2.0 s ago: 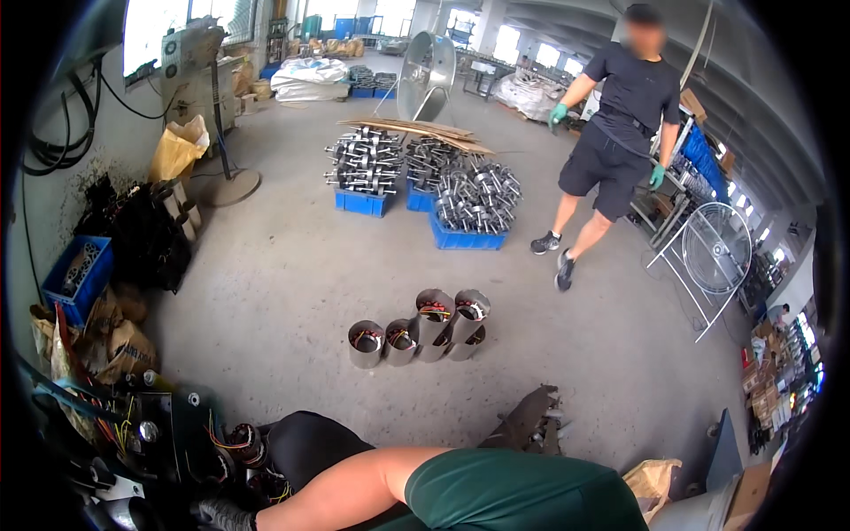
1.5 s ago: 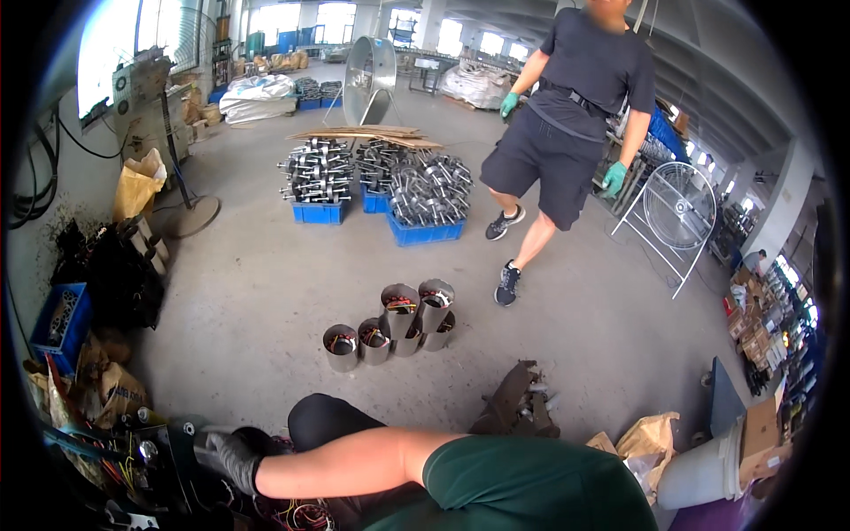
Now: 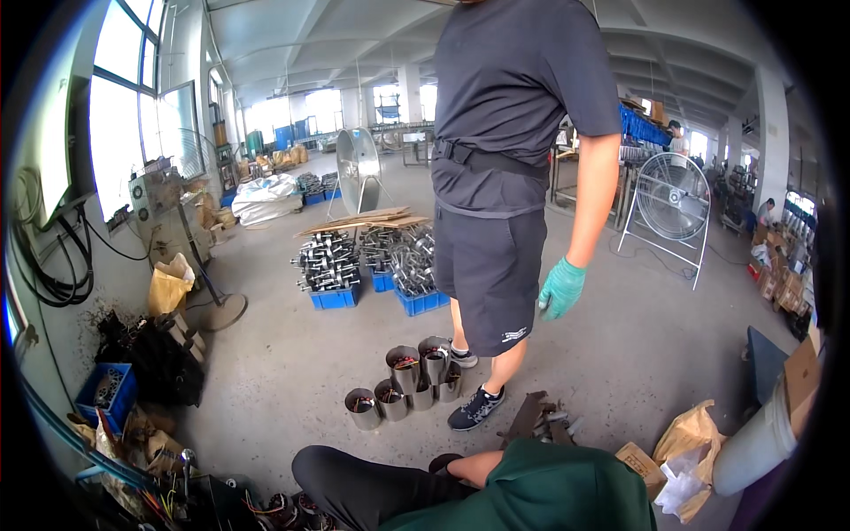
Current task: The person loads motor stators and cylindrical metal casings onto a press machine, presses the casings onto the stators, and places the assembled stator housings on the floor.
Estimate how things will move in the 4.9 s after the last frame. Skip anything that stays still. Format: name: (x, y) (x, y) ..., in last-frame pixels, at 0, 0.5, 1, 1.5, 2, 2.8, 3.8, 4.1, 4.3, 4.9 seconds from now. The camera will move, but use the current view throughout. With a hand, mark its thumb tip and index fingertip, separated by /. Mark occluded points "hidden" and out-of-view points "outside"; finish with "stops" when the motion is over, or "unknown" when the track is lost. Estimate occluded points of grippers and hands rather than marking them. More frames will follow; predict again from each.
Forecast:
assembled stator housing: hidden hidden hidden hidden hidden (381, 385) (368, 371) (372, 377) stops
right hand: (436, 481)/(440, 476) (434, 491)/(435, 484) (434, 499)/(434, 490) (445, 498)/(443, 488) (448, 497)/(450, 492) (379, 398)/(378, 393) (350, 392)/(349, 390) (280, 453)/(255, 440) (245, 523)/(235, 513) outside

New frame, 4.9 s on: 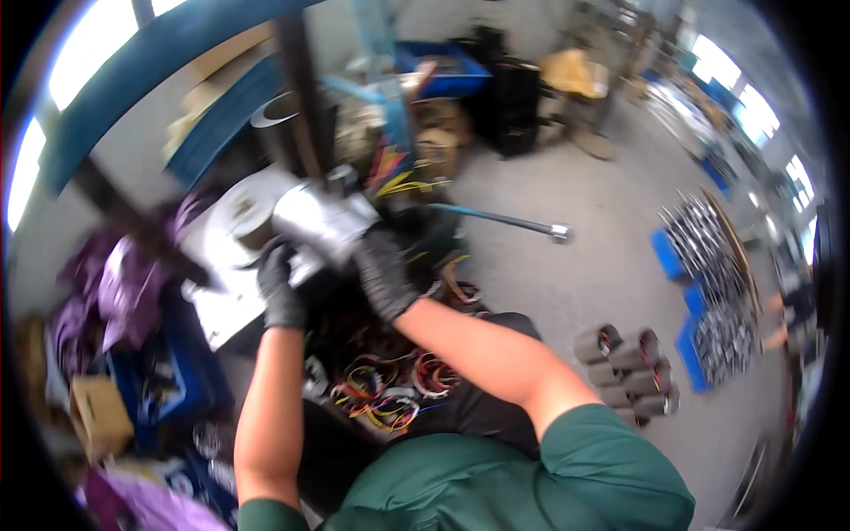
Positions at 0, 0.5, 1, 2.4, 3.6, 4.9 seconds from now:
dull steel press sleeve: (321, 223) (335, 218) (305, 178) (242, 212) (227, 181) (227, 181)
motor stator with colored wires: hidden hidden hidden hidden (392, 255) (350, 271)
left hand: (276, 250)/(277, 238) (305, 232)/(318, 228) (272, 207)/(293, 200) (233, 235)/(244, 227) (348, 277)/(351, 262) (348, 269)/(355, 259)
right hand: (347, 245)/(338, 239) (343, 242)/(339, 228) (293, 224)/(287, 195) (358, 302)/(353, 293) (399, 260)/(401, 236) (370, 238)/(358, 245)

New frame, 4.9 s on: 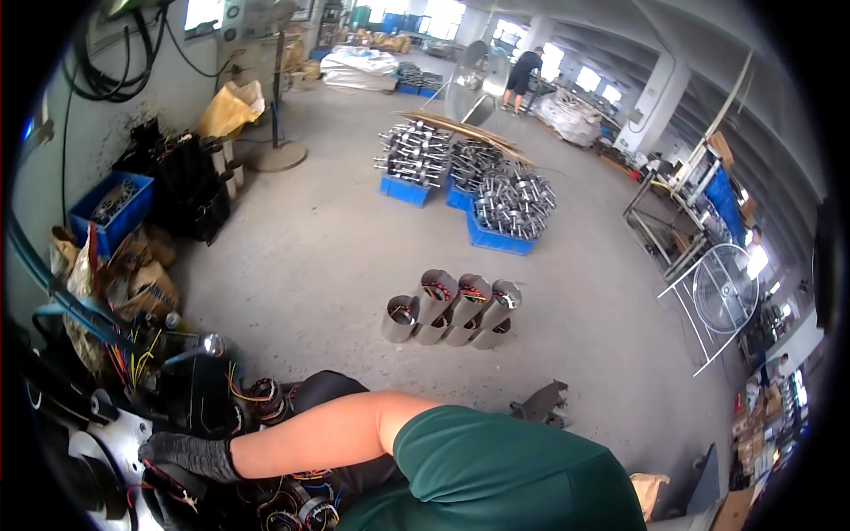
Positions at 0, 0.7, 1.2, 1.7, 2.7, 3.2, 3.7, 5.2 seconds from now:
motor stator with colored wires: (166, 489) (185, 494) (181, 502) (197, 475) (205, 491) (177, 491) stops
left hand: (163, 489)/(160, 475) (163, 476)/(158, 457) (203, 499)/(189, 483) (197, 502)/(188, 484) (240, 522)/(203, 509) (187, 521)/(141, 491) (211, 517)/(149, 509) outside/(172, 481)
right hand: (147, 455)/(150, 465) (157, 487)/(156, 475) (179, 486)/(163, 464) (190, 475)/(159, 454) (191, 490)/(157, 460) (155, 443)/(155, 442) (179, 470)/(160, 449) (151, 452)/(146, 439)

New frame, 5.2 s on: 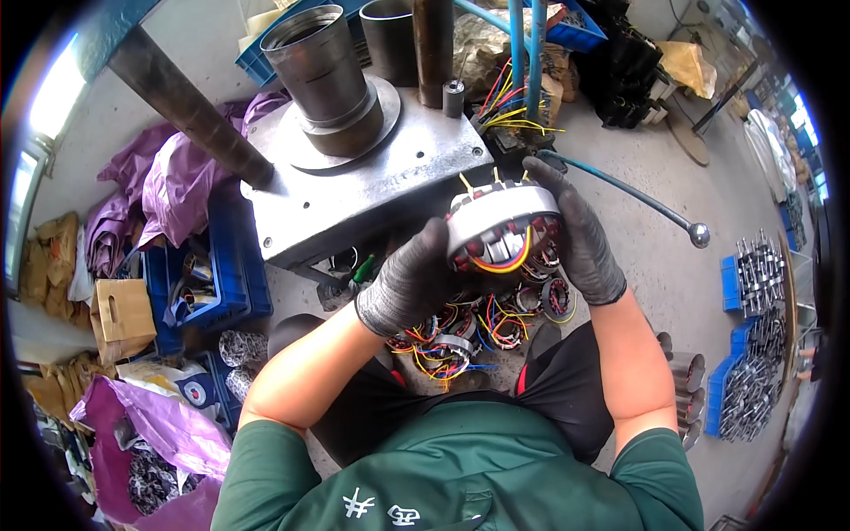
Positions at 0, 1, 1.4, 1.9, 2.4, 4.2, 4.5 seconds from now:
motor stator with colored wires: (502, 226) (498, 219) (493, 217) (487, 207) (318, 9) (296, 15) (291, 9)
left hand: (435, 218)/(496, 211) (417, 186)/(502, 218) (411, 186)/(501, 218) (406, 179)/(491, 195) (334, 51)/(304, 33) (314, 33)/(281, 31) (302, 36)/(285, 32)

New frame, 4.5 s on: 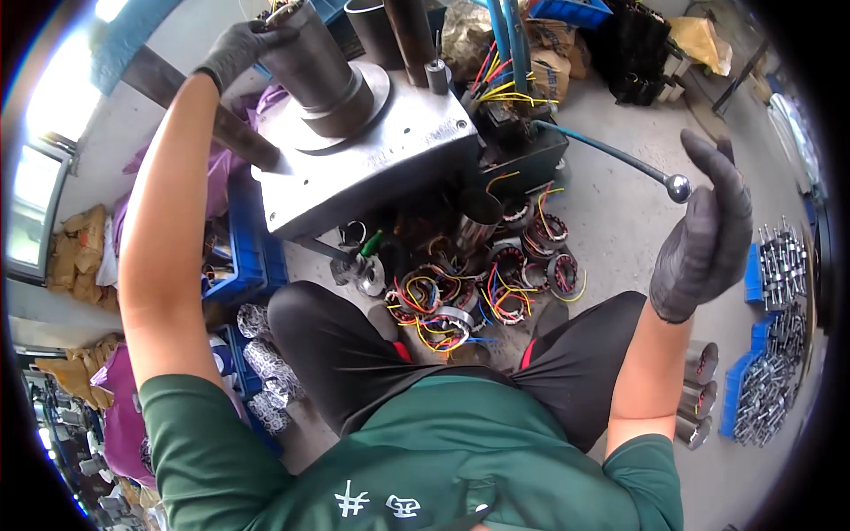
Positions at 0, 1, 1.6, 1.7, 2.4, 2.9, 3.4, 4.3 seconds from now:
shiny cylindrical metal casing: (475, 223) (482, 218) (160, 79) (168, 68) outside outside outside outside
blue press lever with ball knob: (612, 151) (596, 105) (569, 83) (574, 86) (571, 89) (596, 105) (601, 110) (586, 154)
left hand: (293, 36)/(281, 34) (491, 235)/(480, 213) (158, 128)/(165, 130) (159, 109)/(165, 113) outside/(191, 8) outside outside (340, 122)/(306, 111)
right hand: (698, 188)/(710, 150) (644, 85)/(674, 60) (592, 31)/(647, 7) (595, 33)/(649, 12) (594, 35)/(644, 10) (632, 34)/(633, 27) (627, 42)/(626, 34) (634, 213)/(618, 195)

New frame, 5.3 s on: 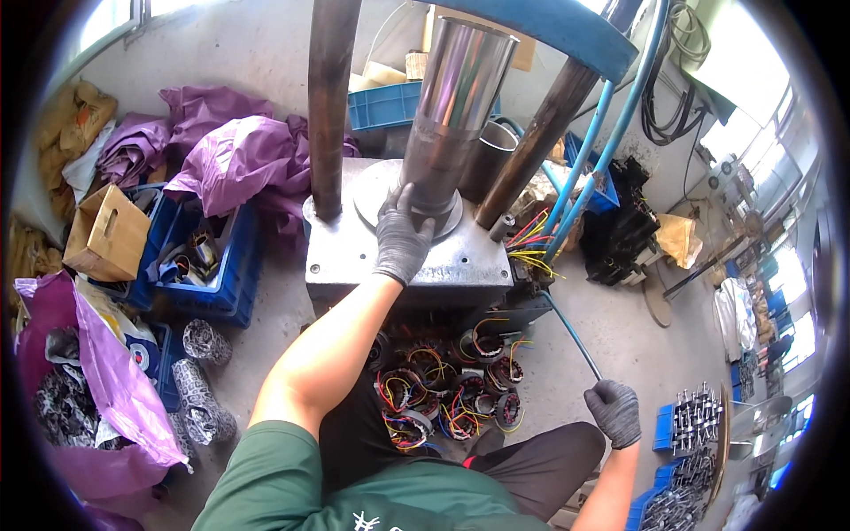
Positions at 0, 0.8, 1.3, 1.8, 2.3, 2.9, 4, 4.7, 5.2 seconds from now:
blue press lever with ball knob: (576, 340) (584, 328) (584, 321) (602, 306) (575, 338) (576, 337) (577, 336) (577, 327) (577, 327)
right hand: (588, 395)/(595, 398) (615, 377)/(606, 368) (624, 352)/(622, 338) (645, 298)/(648, 272) (587, 398)/(589, 396) (588, 394)/(595, 396) (592, 393)/(593, 388) (606, 382)/(598, 373) (604, 382)/(598, 377)

